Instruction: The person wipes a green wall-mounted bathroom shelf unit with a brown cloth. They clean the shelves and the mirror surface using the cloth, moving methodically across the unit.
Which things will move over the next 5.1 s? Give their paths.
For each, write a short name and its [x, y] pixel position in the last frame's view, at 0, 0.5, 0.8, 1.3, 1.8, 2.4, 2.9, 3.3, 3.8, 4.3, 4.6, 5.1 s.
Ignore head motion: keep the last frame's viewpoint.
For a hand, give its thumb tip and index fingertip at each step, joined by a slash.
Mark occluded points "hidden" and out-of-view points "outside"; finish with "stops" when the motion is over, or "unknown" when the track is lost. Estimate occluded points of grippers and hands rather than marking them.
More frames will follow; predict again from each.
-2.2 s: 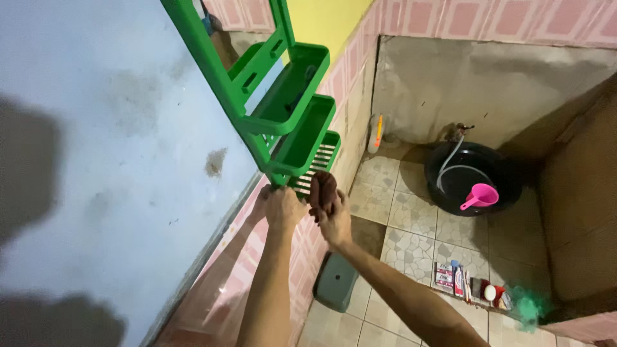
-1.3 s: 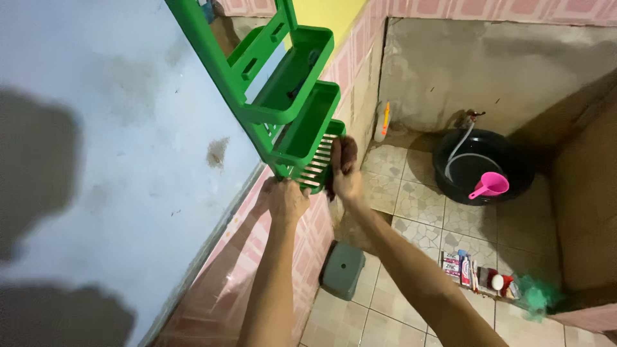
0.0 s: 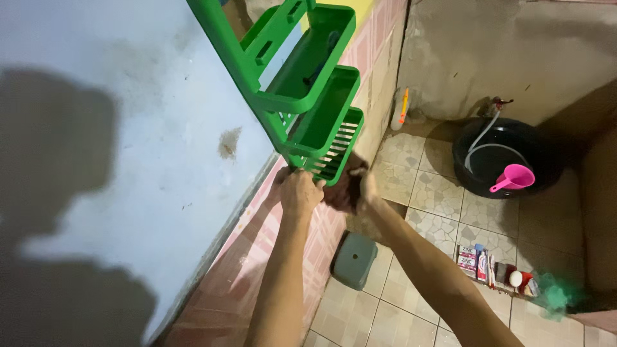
brown cloth: [343, 190] [347, 176] [361, 146] [357, 162] [374, 143] [361, 139] [363, 133] [353, 148] [363, 171] [332, 187] [333, 194] [322, 209]
left hand: [324, 183]/[312, 183] [328, 182]/[310, 178] [327, 181]/[316, 172] [330, 182]/[318, 176] [326, 182]/[315, 171] [326, 187]/[313, 180] [323, 185]/[311, 181] [323, 190]/[311, 174] [321, 184]/[309, 165] [284, 169]/[294, 159] [322, 185]/[318, 168] [309, 199]/[304, 175]
right hand: [352, 171]/[346, 173] [351, 161]/[342, 160] [360, 142]/[351, 140] [358, 151]/[349, 149] [367, 145]/[371, 134] [358, 158]/[349, 134] [351, 155]/[340, 131] [345, 172]/[333, 155] [381, 169]/[380, 157] [352, 176]/[336, 170] [350, 178]/[333, 171] [361, 156]/[353, 140]

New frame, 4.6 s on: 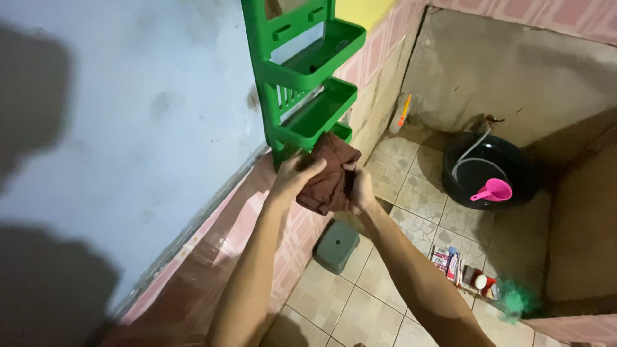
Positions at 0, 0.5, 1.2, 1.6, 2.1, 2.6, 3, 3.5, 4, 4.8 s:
brown cloth: [329, 175] [319, 183] [245, 121] [257, 93] [304, 64] [302, 60] [310, 61] [319, 48] [321, 78] [355, 56]
left hand: [320, 163]/[318, 150] [309, 172]/[306, 152] [238, 117]/[213, 103] [260, 94]/[243, 67] [308, 92]/[318, 58] [309, 87]/[315, 50] [312, 91]/[319, 56] [327, 74]/[339, 47] [324, 98]/[329, 90] [338, 77]/[361, 55]
right hand: [346, 163]/[331, 156] [359, 142]/[353, 129] [307, 101]/[338, 73] [325, 120]/[339, 103] [327, 124]/[340, 105] [320, 129]/[334, 109] [321, 127]/[336, 107] [323, 127]/[338, 108] stops

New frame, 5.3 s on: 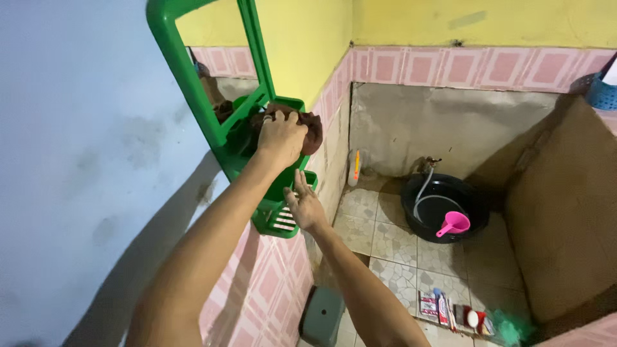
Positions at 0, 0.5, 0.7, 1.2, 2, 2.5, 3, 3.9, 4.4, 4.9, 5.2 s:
brown cloth: [295, 128] [298, 115] [284, 129] [298, 109] [298, 111] [298, 88] [285, 104] [265, 103] [274, 106] [276, 105] [280, 97]
left hand: [293, 143]/[297, 136] [301, 132]/[304, 122] [293, 145]/[292, 136] [307, 126]/[309, 114] [309, 124]/[307, 117] [295, 103]/[301, 82] [276, 124]/[276, 106] [269, 120]/[271, 106] [275, 125]/[271, 119] [273, 118]/[269, 111] [279, 111]/[274, 108]

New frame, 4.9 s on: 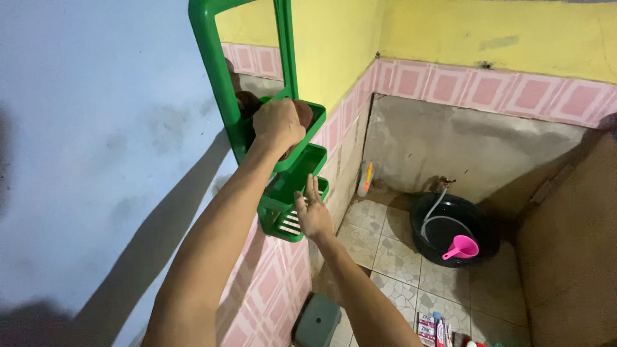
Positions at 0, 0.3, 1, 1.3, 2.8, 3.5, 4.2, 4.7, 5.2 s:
brown cloth: [297, 116] [301, 109] [303, 109] [302, 116] [254, 157] [269, 205] [285, 189] [295, 183] [291, 178]
left hand: [293, 129]/[289, 121] [299, 122]/[294, 119] [301, 124]/[296, 118] [298, 128]/[292, 122] [258, 182]/[243, 158] [257, 201]/[264, 195] [269, 181]/[276, 174] [276, 180]/[283, 169] [262, 176]/[274, 168]
right hand: [298, 193]/[313, 174] [299, 192]/[314, 173] [298, 193]/[313, 174] [298, 193]/[313, 173] [299, 199]/[315, 180] [300, 210]/[294, 193] [304, 197]/[312, 178] [307, 196]/[310, 187] [305, 194]/[310, 177]

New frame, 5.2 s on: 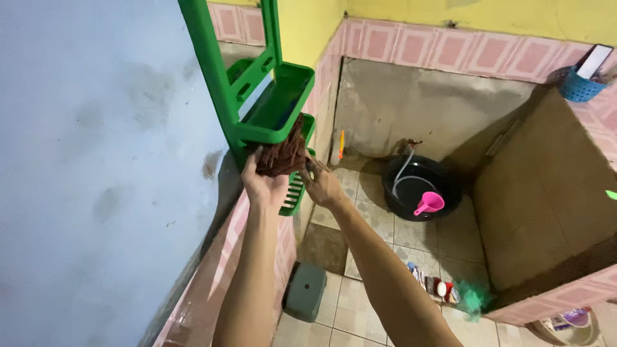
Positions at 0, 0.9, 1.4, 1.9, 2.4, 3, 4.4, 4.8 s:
brown cloth: [283, 152] [303, 137] [310, 135] [313, 118] [313, 120] [310, 120] [296, 142] [299, 138]
left hand: [252, 152]/[264, 142] [275, 130]/[285, 121] [281, 129]/[289, 119] [287, 109]/[294, 99] [285, 111]/[293, 103] [283, 110]/[291, 101] [266, 134]/[280, 122] [266, 130]/[278, 120]
right hand: [299, 168]/[301, 150] [306, 162]/[311, 160] [305, 162]/[311, 155] [303, 164]/[310, 153] [302, 166]/[309, 155] stops

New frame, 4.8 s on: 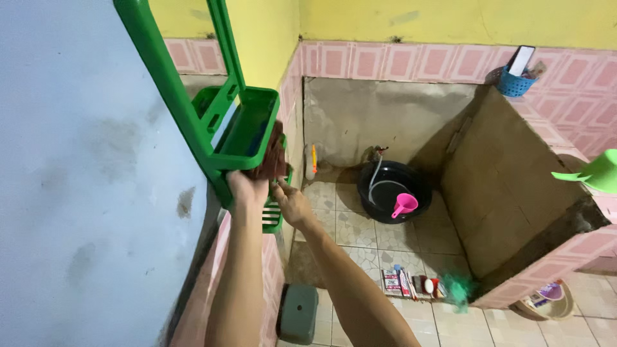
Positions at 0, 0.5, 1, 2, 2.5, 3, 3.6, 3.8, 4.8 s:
brown cloth: [271, 159] [277, 150] [260, 184] [242, 209] [246, 222] [277, 264] [298, 237] [300, 228] [323, 204]
left hand: [236, 155]/[247, 144] [241, 146]/[251, 135] [238, 182]/[243, 167] [272, 227]/[254, 205] [273, 240]/[258, 221] [290, 270]/[263, 261] [310, 246]/[287, 236] [310, 234]/[289, 224] [333, 207]/[314, 204]
right hand: [275, 186]/[280, 178] [277, 185]/[282, 178] [278, 194]/[279, 182] [284, 188]/[288, 173] [287, 191]/[294, 179] [308, 213]/[309, 199] [338, 208]/[337, 197] [341, 202]/[340, 186] [351, 181]/[342, 167]

